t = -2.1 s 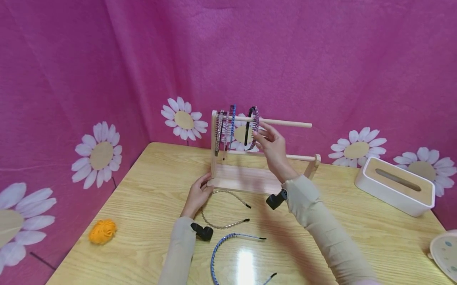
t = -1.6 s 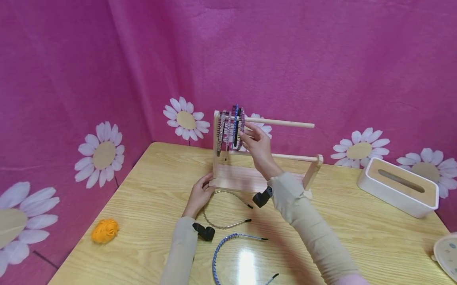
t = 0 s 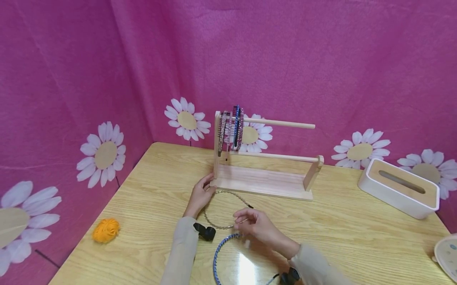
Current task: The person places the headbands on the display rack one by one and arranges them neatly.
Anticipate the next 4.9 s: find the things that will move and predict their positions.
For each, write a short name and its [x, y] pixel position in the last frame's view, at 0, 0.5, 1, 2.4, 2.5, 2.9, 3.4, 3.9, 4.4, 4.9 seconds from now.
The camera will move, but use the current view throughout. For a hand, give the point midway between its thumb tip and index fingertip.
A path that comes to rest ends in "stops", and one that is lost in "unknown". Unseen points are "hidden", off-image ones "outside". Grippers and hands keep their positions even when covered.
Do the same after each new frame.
blue toothed headband: [233, 256] [233, 256] [234, 255] [285, 227] [294, 226] [325, 214] [348, 179] [349, 143] [326, 124] [286, 126]
right hand: [237, 219] [242, 280] [243, 284] [299, 225] [306, 222] [337, 214] [357, 186] [355, 152] [325, 133] [283, 134]

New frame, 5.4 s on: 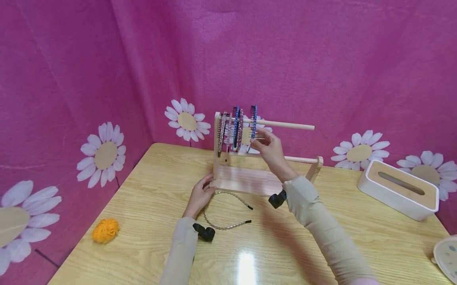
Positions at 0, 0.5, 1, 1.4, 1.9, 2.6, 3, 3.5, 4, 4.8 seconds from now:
thin gold headband: [225, 211] [225, 211] [225, 211] [225, 211] [225, 211] [224, 215] [237, 217] [252, 212] [278, 204] [334, 182]
right hand: [254, 135] [249, 135] [249, 137] [250, 154] [232, 210] [235, 227] [247, 232] [265, 220] [295, 210] [345, 195]

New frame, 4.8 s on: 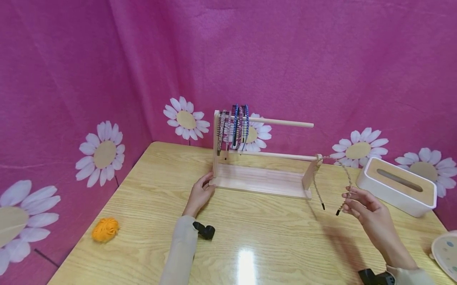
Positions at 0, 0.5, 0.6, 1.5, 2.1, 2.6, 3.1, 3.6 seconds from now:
thin gold headband: [333, 180] [362, 173] [360, 168] [342, 130] [297, 123] [254, 126] [250, 128] [249, 128]
right hand: [344, 192] [363, 188] [362, 184] [329, 142] [298, 138] [261, 138] [251, 139] [249, 140]

